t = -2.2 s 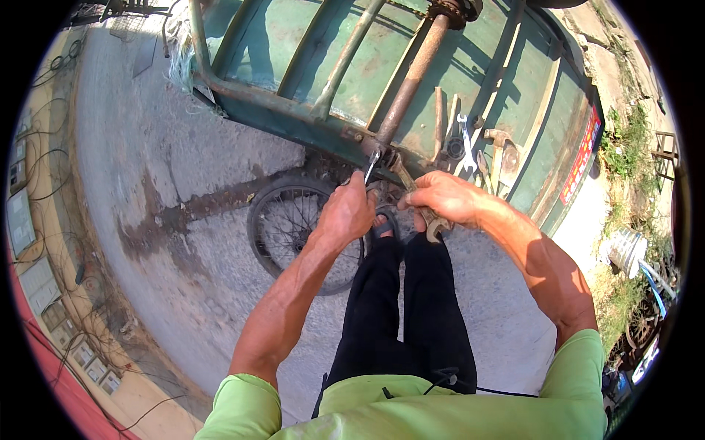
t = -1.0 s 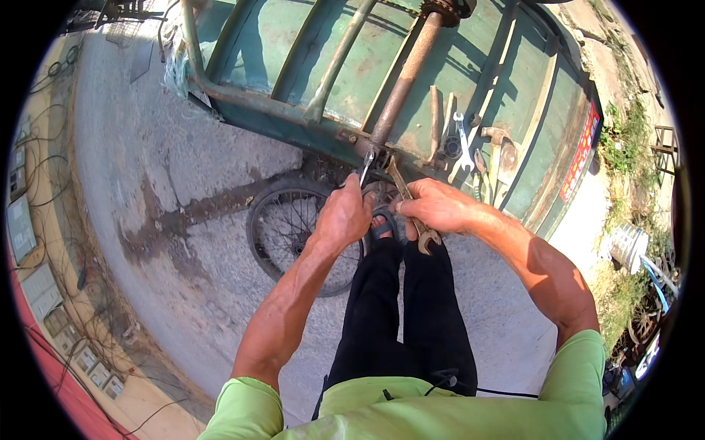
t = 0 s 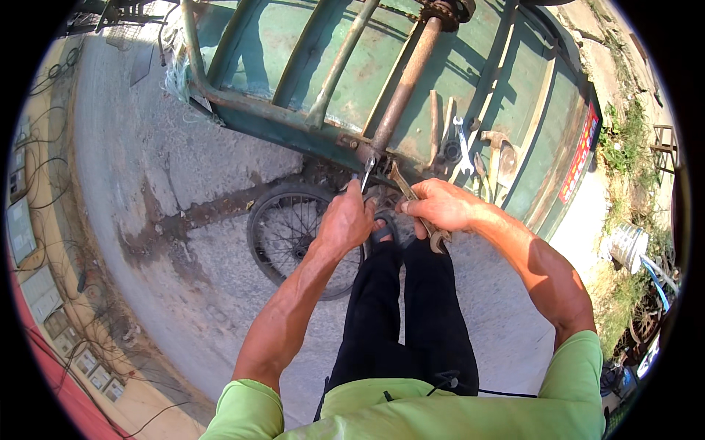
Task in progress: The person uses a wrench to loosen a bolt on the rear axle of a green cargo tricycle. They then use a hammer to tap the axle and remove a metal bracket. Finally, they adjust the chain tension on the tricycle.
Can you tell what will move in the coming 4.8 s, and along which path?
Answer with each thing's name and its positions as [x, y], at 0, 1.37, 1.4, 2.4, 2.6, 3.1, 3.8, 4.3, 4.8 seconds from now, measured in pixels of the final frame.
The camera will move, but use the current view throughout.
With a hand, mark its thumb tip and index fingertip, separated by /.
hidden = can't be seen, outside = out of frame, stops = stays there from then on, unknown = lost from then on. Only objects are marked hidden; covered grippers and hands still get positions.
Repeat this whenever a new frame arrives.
rusty double open-end wrench: [416, 206] [406, 210] [405, 211] [409, 212] [405, 215] [397, 211] [395, 187] [411, 196] [411, 177]
right hand: [403, 207]/[410, 219] [395, 209]/[403, 221] [394, 211]/[401, 222] [406, 219]/[410, 230] [398, 219]/[406, 230] [388, 214]/[395, 215] [391, 188]/[397, 184] [406, 164]/[389, 182] [394, 164]/[390, 176]

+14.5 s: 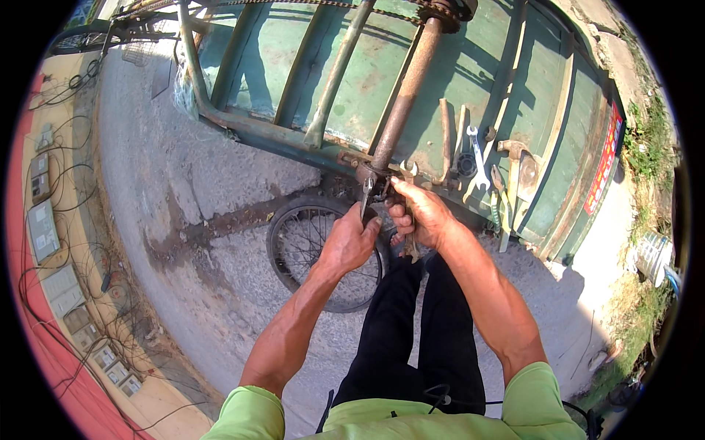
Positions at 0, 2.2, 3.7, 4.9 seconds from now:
rusty double open-end wrench: [411, 211] [415, 196] [410, 211] [414, 193]

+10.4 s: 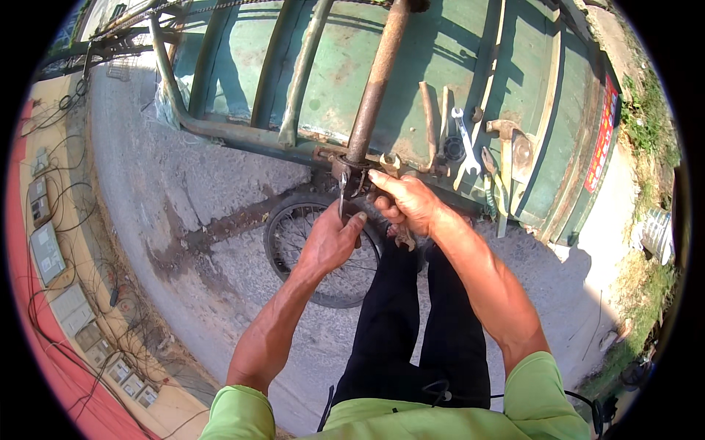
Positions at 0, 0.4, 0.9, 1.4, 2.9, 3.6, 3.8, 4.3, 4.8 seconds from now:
rusty double open-end wrench: [398, 202] [400, 183] [399, 182] [399, 181] [402, 192] [404, 201] [407, 192] [402, 200] [396, 190]
silver wrench: [343, 198] [342, 199] [342, 197] [343, 198] [343, 199] [344, 198] [343, 198] [319, 196] [318, 178]
left hand: [364, 214]/[361, 217] [364, 215]/[360, 219] [363, 215]/[360, 214] [365, 216]/[359, 217] [366, 216]/[361, 215] [367, 215]/[361, 216] [366, 215]/[361, 216] [339, 203]/[344, 206] [332, 185]/[332, 180]
right hand: [375, 170]/[373, 199] [369, 183]/[378, 188] [370, 182]/[376, 187] [371, 183]/[375, 188] [374, 184]/[375, 188] [380, 186]/[380, 188] [378, 188]/[380, 187] [379, 185]/[381, 188] [369, 185]/[373, 197]

